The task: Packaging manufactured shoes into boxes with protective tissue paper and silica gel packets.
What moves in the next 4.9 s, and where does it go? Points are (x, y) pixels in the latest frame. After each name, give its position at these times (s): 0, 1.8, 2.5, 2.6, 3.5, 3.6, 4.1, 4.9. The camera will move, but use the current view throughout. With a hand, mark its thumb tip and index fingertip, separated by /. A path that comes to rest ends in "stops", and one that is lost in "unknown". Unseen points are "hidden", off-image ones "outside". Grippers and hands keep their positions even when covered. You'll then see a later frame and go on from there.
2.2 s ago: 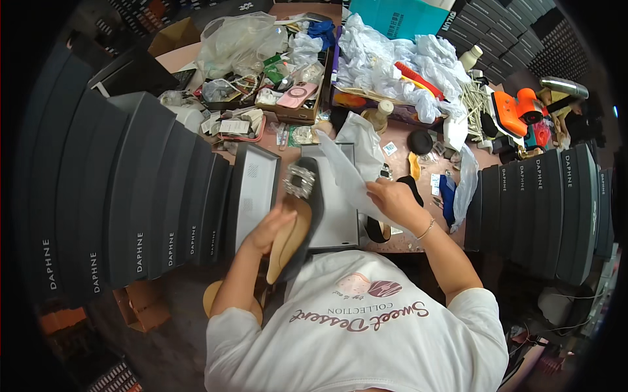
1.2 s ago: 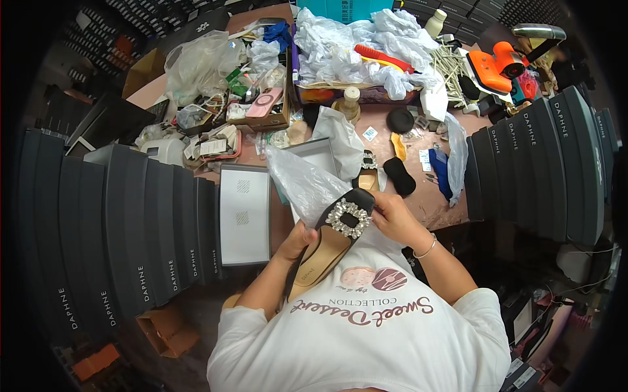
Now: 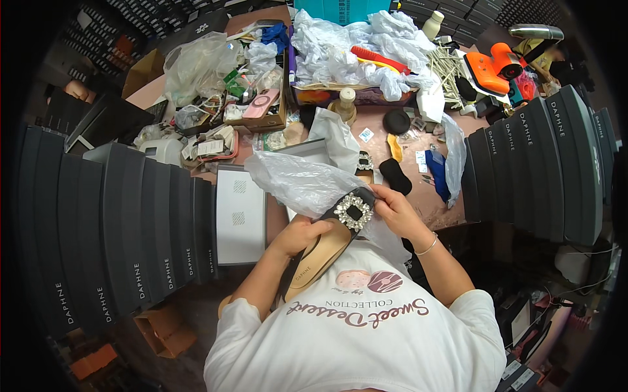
black heeled shoe with jeweled buckle: (328, 244) (300, 243) (324, 219) (325, 221) (320, 217) (321, 215) (322, 210) (290, 202)
translucent tissue paper sheet: (306, 184) (313, 206) (304, 163) (310, 164) (301, 168) (304, 171) (307, 164) (261, 166)
left hand: (331, 226)/(334, 205) (303, 210)/(301, 182) (302, 180)/(298, 168) (298, 180)/(303, 168) (305, 183)/(296, 164) (306, 184)/(297, 164) (308, 184)/(296, 157) (273, 178)/(248, 160)
right hand: (375, 203)/(361, 190) (336, 221)/(333, 196) (302, 187)/(305, 182) (307, 195)/(307, 189) (315, 193)/(318, 153) (323, 205)/(327, 157) (322, 180)/(327, 169) (310, 247)/(303, 205)

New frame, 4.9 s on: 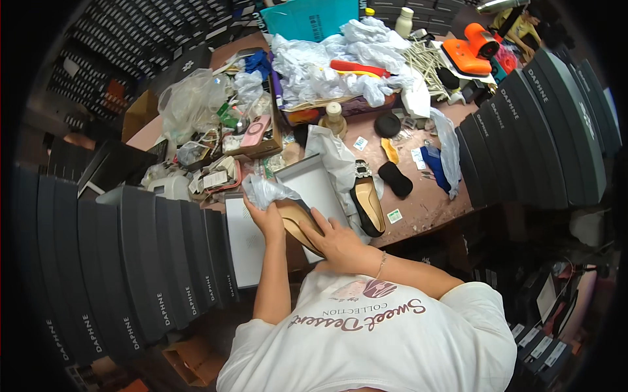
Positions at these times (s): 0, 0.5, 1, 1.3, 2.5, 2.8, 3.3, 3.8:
black heeled shoe with jeweled buckle: (296, 220) (427, 190) (418, 181) (403, 206) (379, 229) (372, 235) (352, 232) (298, 233)
translucent tissue paper sheet: (265, 190) (421, 150) (401, 145) (387, 166) hidden hidden hidden hidden
white fabric shoe bag: (334, 162) (346, 160) (254, 147) (307, 185) (377, 241) (366, 239) (341, 225) (288, 227)
left hand: (278, 199)/(252, 186) (329, 151)/(327, 152) (191, 153)/(192, 171) (304, 223)/(305, 218) (367, 289)/(383, 287) (314, 252)/(308, 236) (299, 259)/(316, 249) (304, 281)/(271, 260)
right hand: (321, 259)/(308, 220) (446, 222)/(427, 203) (451, 205)/(429, 197) (436, 234)/(412, 224) (378, 248)/(373, 229) (387, 261)/(383, 231) (355, 269)/(349, 253) (301, 260)/(302, 240)

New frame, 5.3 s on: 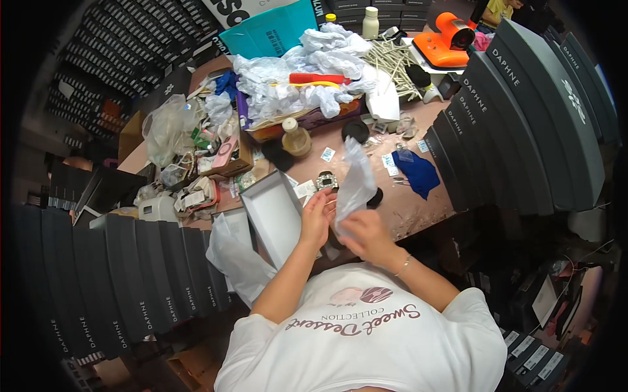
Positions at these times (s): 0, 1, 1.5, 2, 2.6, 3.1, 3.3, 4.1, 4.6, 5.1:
black heeled shoe with jeweled buckle: (329, 190) (329, 190) (329, 190) (329, 190) (329, 190) (329, 190) (329, 190) (329, 190) (296, 191) (306, 285)
translucent tissue paper sheet: (355, 184) (302, 237) (302, 242) (307, 235) (307, 235) (297, 237) (285, 239) (359, 216) (278, 221) (286, 217)
left hand: (325, 197)/(328, 188) (254, 237)/(252, 229) (248, 248)/(247, 242) (248, 246)/(245, 239) (238, 240)/(243, 241) (251, 247)/(259, 234) (232, 247)/(240, 231) (261, 233)/(260, 217) (288, 211)/(297, 204) (282, 243)/(306, 253)
right hand: (347, 237)/(347, 222) (357, 228)/(361, 218) (371, 227)/(374, 222) (369, 215)/(375, 197) (385, 202)/(387, 203) (328, 219)/(318, 194) (344, 228)/(338, 221) (349, 215)/(347, 217) (318, 225)/(317, 219) (306, 208)/(304, 202)

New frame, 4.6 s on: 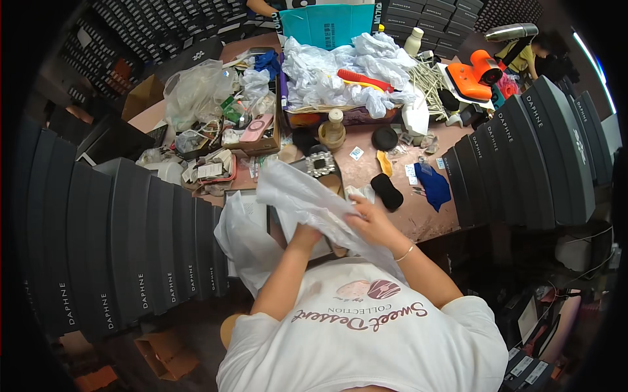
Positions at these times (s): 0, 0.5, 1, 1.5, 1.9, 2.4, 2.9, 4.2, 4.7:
black heeled shoe with jeweled buckle: (324, 181) (318, 276) (324, 267) (317, 256) (323, 253) (319, 252) (289, 264) (295, 224) (325, 234)
translucent tissue paper sheet: (316, 204) (322, 202) (290, 209) (284, 215) (289, 214) (284, 217) (302, 227) (318, 179) (310, 181)
left hand: (315, 199)/(323, 194) (313, 228)/(333, 242) (301, 217)/(303, 211) (306, 227)/(309, 217) (315, 248)/(320, 244) (315, 244)/(313, 215) (302, 219)/(304, 189) (290, 200)/(284, 178) (301, 190)/(305, 183)
right hand: (352, 215)/(350, 210) (339, 198)/(339, 192) (333, 217)/(333, 216) (350, 224)/(344, 218) (362, 213)/(355, 213) (364, 210)/(355, 208) (341, 225)/(307, 215) (332, 170)/(333, 170) (308, 213)/(308, 208)

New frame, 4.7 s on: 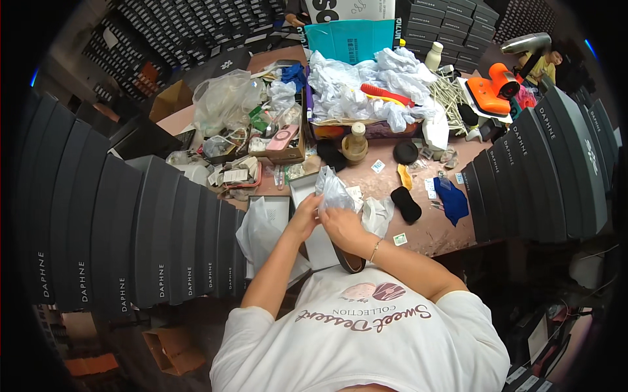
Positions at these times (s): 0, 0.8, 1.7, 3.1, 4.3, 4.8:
black heeled shoe with jeweled buckle: (343, 240) (339, 232) (303, 228) (388, 208) (383, 217) (403, 217)
translucent tissue paper sheet: (333, 190) (324, 190) (278, 203) (359, 180) (360, 184) (373, 186)
white fabric shoe bag: (377, 216) (377, 216) (377, 216) (306, 197) (296, 215) (313, 188)
left hand: (323, 198)/(328, 192) (327, 210)/(315, 186) (284, 214)/(270, 199) (292, 183)/(294, 185) (259, 190)/(253, 190) (290, 190)/(288, 186)
right hand: (329, 220)/(329, 215) (336, 206)/(333, 185) (310, 260)/(310, 225) (426, 222)/(403, 220) (410, 234)/(392, 220) (439, 236)/(410, 221)

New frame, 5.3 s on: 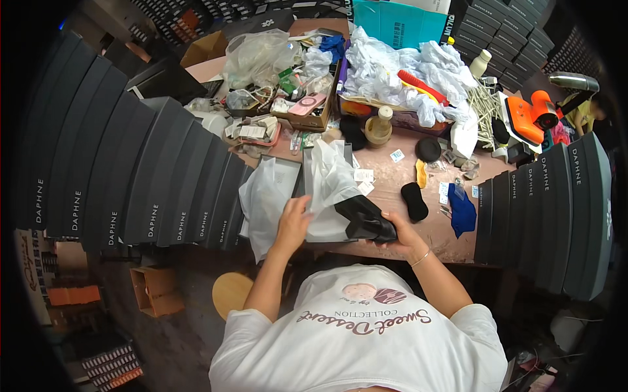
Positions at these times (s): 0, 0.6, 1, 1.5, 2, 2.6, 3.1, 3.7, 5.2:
black heeled shoe with jeweled buckle: (361, 214) (350, 241) (352, 220) (366, 212) (379, 205) (368, 197) hidden hidden hidden
white fabric shoe bag: (329, 186) (318, 199) (351, 202) (370, 210) (367, 198) (360, 167) (378, 191) (358, 183) (324, 194)
left hand: (307, 210)/(307, 196) (328, 217)/(334, 210) (334, 250)/(345, 244) (362, 267)/(379, 262) (318, 184)/(307, 173) (343, 219)/(343, 202) (352, 236)/(366, 230) (331, 198)/(348, 203) (245, 236)/(245, 226)
right hand: (383, 211)/(366, 218) (389, 257)/(363, 255) (350, 238)/(355, 221) (388, 237)/(373, 223) (378, 252)/(382, 216) (362, 220)/(370, 196) (385, 217)/(383, 206) (340, 227)/(346, 204) (290, 242)/(276, 211)

